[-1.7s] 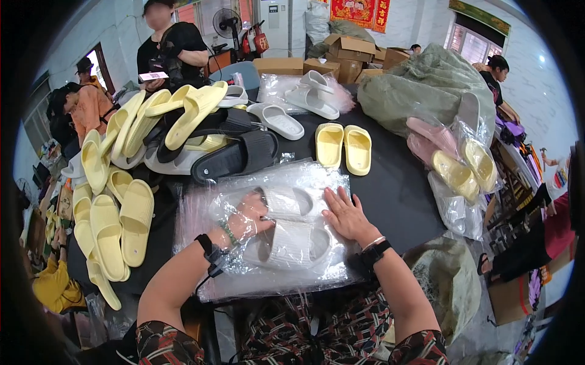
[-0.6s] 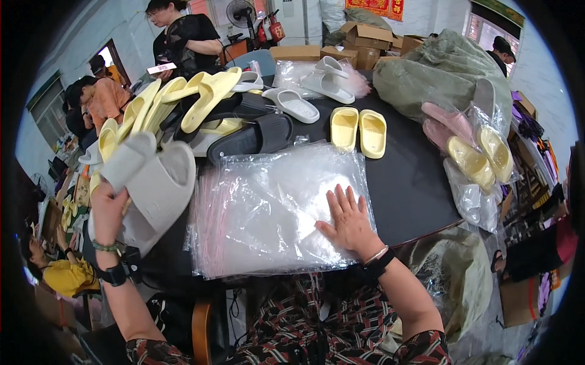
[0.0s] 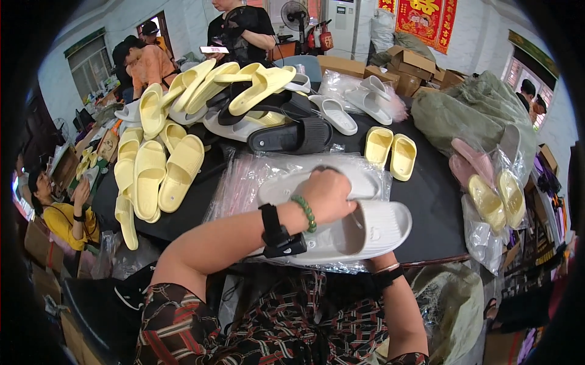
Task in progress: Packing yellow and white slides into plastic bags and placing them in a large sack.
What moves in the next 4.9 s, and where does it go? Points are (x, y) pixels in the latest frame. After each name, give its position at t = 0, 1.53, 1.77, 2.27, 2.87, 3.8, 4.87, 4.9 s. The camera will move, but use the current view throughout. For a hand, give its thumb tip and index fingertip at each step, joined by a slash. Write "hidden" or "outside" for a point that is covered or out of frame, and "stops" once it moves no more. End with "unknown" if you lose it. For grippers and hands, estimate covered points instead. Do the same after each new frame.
white ribbed slide: (352, 233) (292, 202) (251, 201) (288, 219) (289, 219) (238, 65) (226, 86) (226, 86)
white ribbed slide: (315, 182) (256, 179) (225, 179) (256, 191) (258, 192) (199, 54) (201, 69) (201, 69)
left hand: (351, 203)/(335, 199) (283, 189)/(269, 189) (234, 188)/(222, 193) (276, 211)/(265, 200) (274, 211)/(265, 209) (222, 57)/(209, 59) (197, 192)/(195, 168) (192, 195)/(192, 171)
right hand: (358, 228)/(360, 206) (344, 226)/(365, 202) (343, 225)/(364, 202) (344, 226)/(364, 202) (347, 226)/(366, 203) (345, 227)/(365, 203) (350, 227)/(368, 203) (350, 227)/(368, 203)

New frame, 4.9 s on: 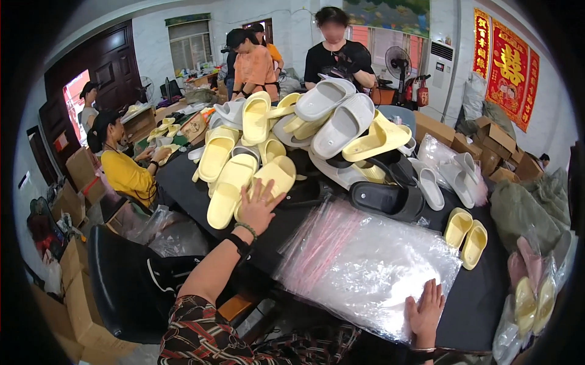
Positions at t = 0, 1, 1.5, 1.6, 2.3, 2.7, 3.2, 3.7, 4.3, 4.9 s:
yellow slide: (230, 190) (221, 188) stops
yellow slide: (270, 184) (260, 188) stops
left hand: (274, 216)/(283, 194) (252, 193)/(238, 181) (239, 195)/(220, 184) (261, 207)/(250, 191) (399, 296)/(411, 273) (388, 295)/(399, 273) (378, 286)/(392, 266) (378, 277)/(391, 259) unknown

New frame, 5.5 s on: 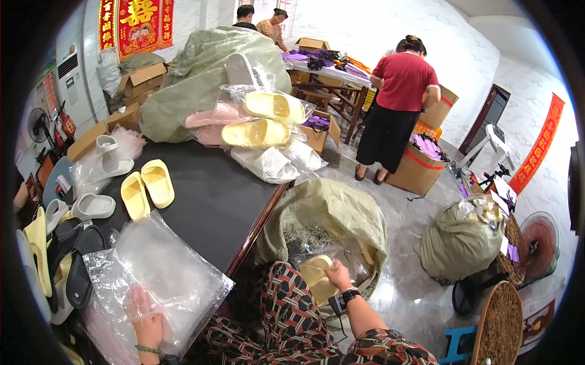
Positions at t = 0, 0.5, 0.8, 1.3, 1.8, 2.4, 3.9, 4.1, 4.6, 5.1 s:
pair of yellow slides in a clear bag: (319, 277) (347, 254) (304, 218) (72, 337) (128, 285) (140, 281) (135, 305) (133, 301) (149, 302) (144, 307)
left hand: (159, 311)/(141, 289) (162, 311)/(153, 296) (163, 314)/(157, 305) (164, 309)/(157, 298) (158, 307)/(156, 292) (170, 306)/(160, 290) (151, 326)/(145, 314) (133, 331)/(126, 320) (118, 345)/(113, 335) (105, 263)/(104, 273)
right hand: (325, 269)/(333, 262) (364, 236)/(371, 229) (362, 201)/(357, 192) (149, 308)/(147, 296) (171, 268)/(163, 260) (177, 304)/(167, 285) (166, 232)/(165, 234) (174, 223)/(174, 226) (171, 226)/(172, 229) (163, 232)/(165, 238)

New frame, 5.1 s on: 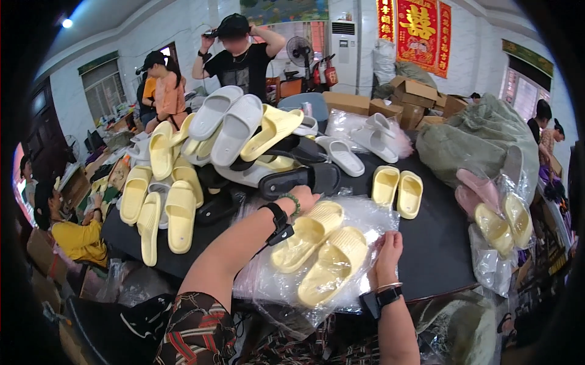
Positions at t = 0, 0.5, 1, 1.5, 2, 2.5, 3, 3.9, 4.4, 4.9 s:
white ribbed slide: (237, 129) (237, 129) (237, 129) (237, 129) (237, 129) (237, 129) (237, 129) (230, 179) (235, 119) (291, 135)
white ribbed slide: (215, 112) (215, 112) (215, 112) (215, 112) (215, 112) (215, 112) (215, 112) (264, 200) (266, 167) (304, 117)
black slide: (300, 181) (308, 178) (307, 179) (317, 153) (342, 166) stops
left hand: (320, 197)/(309, 199) (318, 193)/(315, 193) (329, 181)/(313, 183) (326, 146)/(323, 147) (303, 199)/(288, 199) (244, 253)/(234, 252) (242, 246)/(241, 244) (248, 194)/(222, 186) (242, 148)/(236, 132) (297, 133)/(283, 124)

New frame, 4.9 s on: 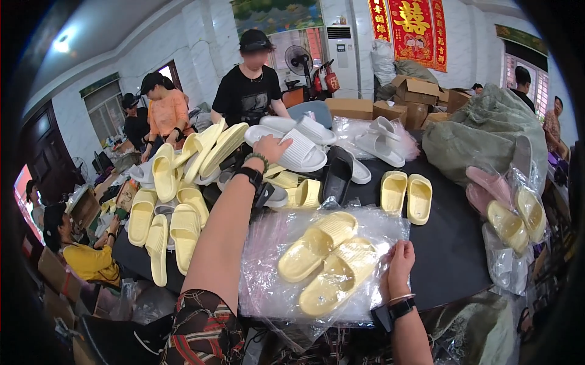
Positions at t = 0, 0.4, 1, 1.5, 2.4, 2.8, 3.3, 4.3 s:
white ribbed slide: (288, 149) (288, 154) (323, 192) stops
white ribbed slide: (300, 129) (317, 139) stops
left hand: (294, 146)/(279, 137) (284, 144)/(276, 138) (235, 277)/(232, 281) (254, 275)/(258, 264) (269, 257)/(269, 245) (270, 258)/(269, 246) (280, 255)/(280, 243) (277, 257)/(278, 245)
right hand: (400, 241)/(395, 248) (394, 239)/(390, 245) (398, 239)/(393, 246) (399, 237)/(395, 245) (398, 235)/(394, 243) (397, 235)/(394, 244) (407, 232)/(403, 238) (402, 235)/(399, 239)

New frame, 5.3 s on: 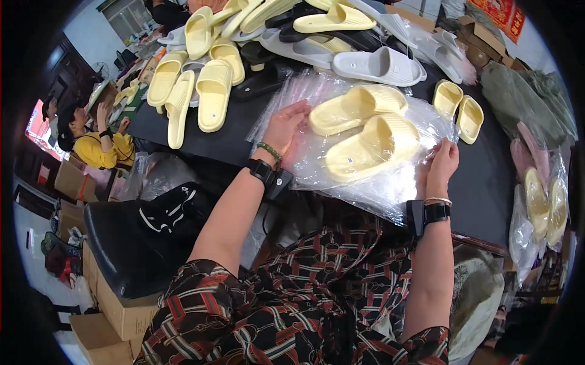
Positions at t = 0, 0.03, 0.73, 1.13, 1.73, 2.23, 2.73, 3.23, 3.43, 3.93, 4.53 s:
pair of yellow slides in a clear bag: (366, 130) (366, 130) (370, 133) (367, 131) (367, 131) (356, 123) (357, 126) (352, 144) (353, 144) (382, 132) (385, 144)
left hand: (304, 114)/(307, 102) (304, 115)/(306, 102) (330, 141)/(341, 119) (311, 147)/(324, 124) (309, 141)/(325, 118) (321, 155)/(331, 129) (319, 154)/(331, 129) (307, 159)/(322, 137) (307, 159)/(321, 137) (328, 129)/(337, 82) (327, 145)/(347, 125)
right hand: (446, 138)/(440, 144) (445, 138)/(439, 143) (444, 144)/(439, 149) (442, 143)/(436, 148) (436, 147)/(432, 151) (425, 135)/(421, 140) (427, 169)/(428, 173) (423, 186)/(435, 192) (432, 151)/(443, 153) (436, 161)/(440, 144) (420, 166)/(443, 145)

